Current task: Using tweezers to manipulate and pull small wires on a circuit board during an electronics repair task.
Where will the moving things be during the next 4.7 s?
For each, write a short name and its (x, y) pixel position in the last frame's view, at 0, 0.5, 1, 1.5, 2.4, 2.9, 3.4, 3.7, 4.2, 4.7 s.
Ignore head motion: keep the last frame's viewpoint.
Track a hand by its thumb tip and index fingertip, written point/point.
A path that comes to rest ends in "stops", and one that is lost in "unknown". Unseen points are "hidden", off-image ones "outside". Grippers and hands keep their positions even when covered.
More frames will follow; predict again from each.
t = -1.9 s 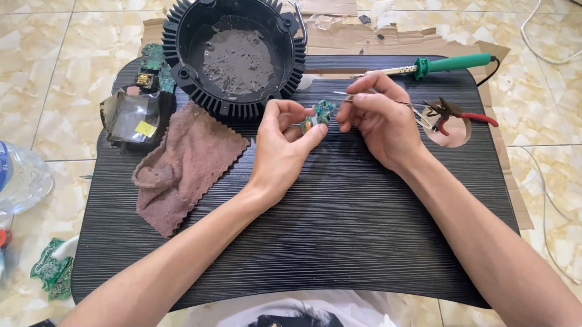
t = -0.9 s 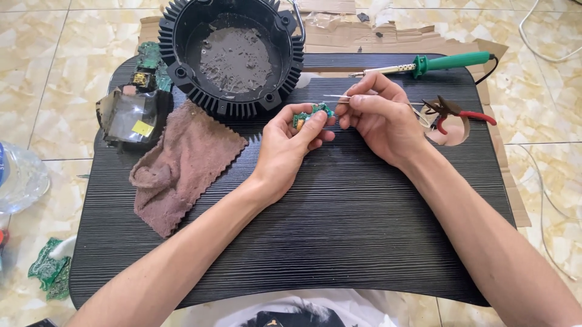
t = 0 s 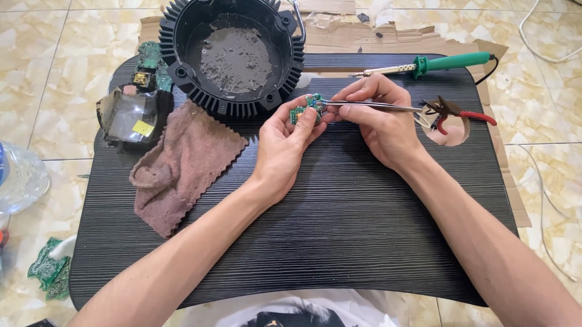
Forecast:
small green circuit board: (308, 107) (310, 106) (310, 108) (309, 118) (313, 119) stops
curved metal tweezers: (371, 105) (374, 99) (372, 102) (369, 108) (365, 106) (361, 105) (354, 106) (352, 106) (361, 103) (358, 107)
left hand: (310, 111)/(310, 97) (304, 106)/(309, 96) (302, 103)/(310, 98) (304, 111)/(316, 111) (309, 112)/(323, 117) stops

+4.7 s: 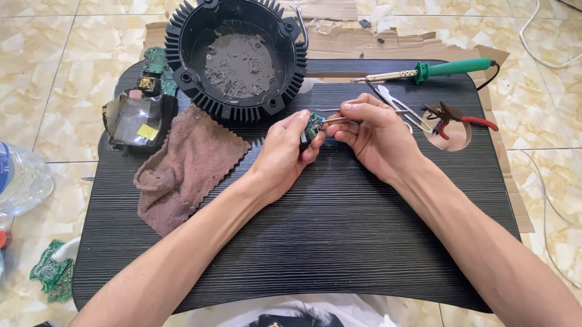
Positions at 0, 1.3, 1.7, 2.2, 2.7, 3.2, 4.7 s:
curved metal tweezers: (358, 113) (370, 109) (371, 113) (368, 105) (370, 111) (372, 109) (369, 112)
left hand: (305, 109)/(326, 121) (311, 113)/(325, 122) (308, 115)/(326, 120) (315, 120)/(330, 129) (312, 115)/(328, 126) (326, 123)/(332, 122) (324, 117)/(332, 126)
right hand: (349, 106)/(352, 105) (344, 106)/(356, 108) (340, 110)/(353, 111) (351, 96)/(360, 105) (346, 103)/(355, 108) (346, 95)/(356, 105) (337, 105)/(348, 112)

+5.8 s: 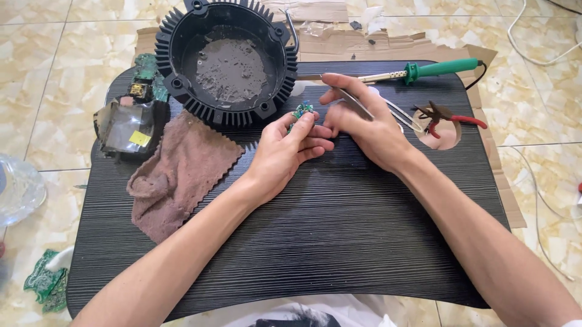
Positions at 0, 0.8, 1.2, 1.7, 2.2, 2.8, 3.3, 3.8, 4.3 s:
curved metal tweezers: (355, 103) (327, 110) (327, 112) stops
right hand: (333, 113)/(328, 76) (326, 109)/(325, 115) (325, 110)/(327, 118) (323, 110)/(328, 119) (325, 108)/(330, 121) (324, 107)/(325, 118) stops

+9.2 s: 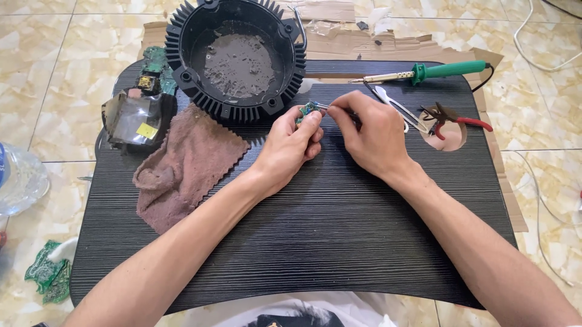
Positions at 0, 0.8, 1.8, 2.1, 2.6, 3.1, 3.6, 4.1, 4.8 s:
curved metal tweezers: (335, 109) (336, 113) (347, 107) (352, 100) (350, 106) (343, 112) (343, 109) (341, 110) (349, 110)
left hand: (315, 112)/(324, 109) (316, 111)/(327, 112) (315, 109)/(324, 108) (320, 111)/(319, 111) (319, 114)/(317, 109) (317, 113)/(313, 107) (319, 113)/(313, 106) (321, 115)/(313, 103) (323, 116)/(310, 109)
right hand: (333, 108)/(333, 108) (334, 113)/(332, 114) (338, 104)/(338, 104) (342, 95)/(346, 94) (343, 106)/(346, 99) (329, 112)/(331, 110) (330, 106)/(334, 104) (329, 109)/(333, 104) (333, 104)/(336, 107)

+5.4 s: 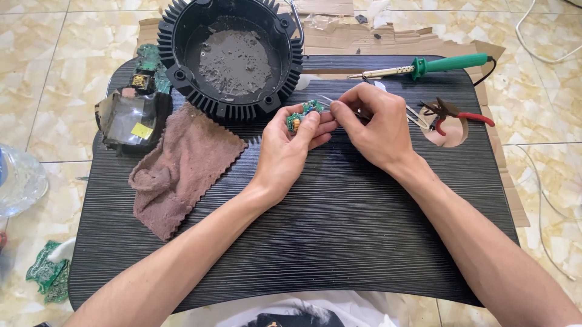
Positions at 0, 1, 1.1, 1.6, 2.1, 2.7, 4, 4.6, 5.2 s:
curved metal tweezers: (347, 108) (345, 112) (349, 108) (346, 112) (339, 112) (338, 112) (339, 110) (337, 110) (332, 110)
left hand: (312, 112)/(307, 104) (307, 106)/(309, 105) (307, 105)/(309, 103) (313, 111)/(307, 105) (321, 120)/(308, 106) (322, 121)/(310, 107) (315, 113)/(310, 102) (310, 107)/(311, 107) (306, 106)/(309, 110)

